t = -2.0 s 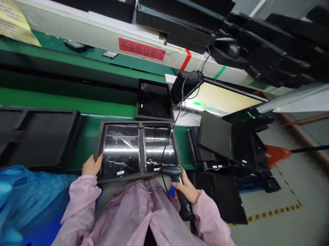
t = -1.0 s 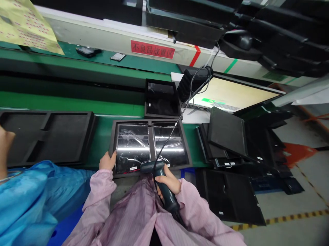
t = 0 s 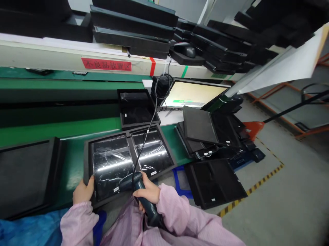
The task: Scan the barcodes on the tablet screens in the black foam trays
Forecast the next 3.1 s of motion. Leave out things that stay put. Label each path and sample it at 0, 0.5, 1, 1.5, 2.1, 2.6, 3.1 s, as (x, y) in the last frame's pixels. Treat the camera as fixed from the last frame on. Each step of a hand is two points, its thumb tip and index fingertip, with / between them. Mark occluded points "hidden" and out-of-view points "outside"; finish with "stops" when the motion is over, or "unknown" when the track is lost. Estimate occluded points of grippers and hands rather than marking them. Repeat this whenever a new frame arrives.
black handheld barcode scanner: (140, 190) (175, 173) (173, 156) (160, 155) (142, 133) (140, 119) (138, 121)
black foam tray with two tablets: (130, 161) (131, 162) (132, 162) (126, 127) (137, 115) (140, 115) (142, 115)
left hand: (93, 175)/(89, 180) (93, 174)/(90, 180) (95, 191)/(92, 195) (103, 127)/(94, 126) (121, 108)/(116, 105) unknown
right hand: (133, 194)/(137, 174) (170, 172)/(172, 163) (172, 156)/(170, 150) (162, 154)/(156, 149) (145, 135)/(137, 131) (140, 121)/(138, 116) (137, 121)/(136, 119)

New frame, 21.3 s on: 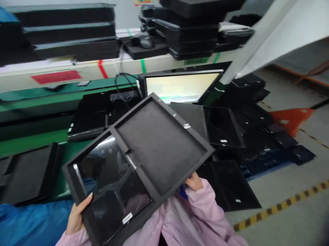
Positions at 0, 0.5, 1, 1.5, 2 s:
black handheld barcode scanner: hidden (155, 138) (157, 137) (127, 176) (123, 179)
black foam tray with one tablet: (136, 167) (89, 197) (97, 180) (99, 182) (96, 185)
right hand: (178, 177)/(178, 169) (148, 146)/(151, 139) (153, 143)/(159, 138) (121, 181)/(126, 173) (117, 186)/(122, 177)

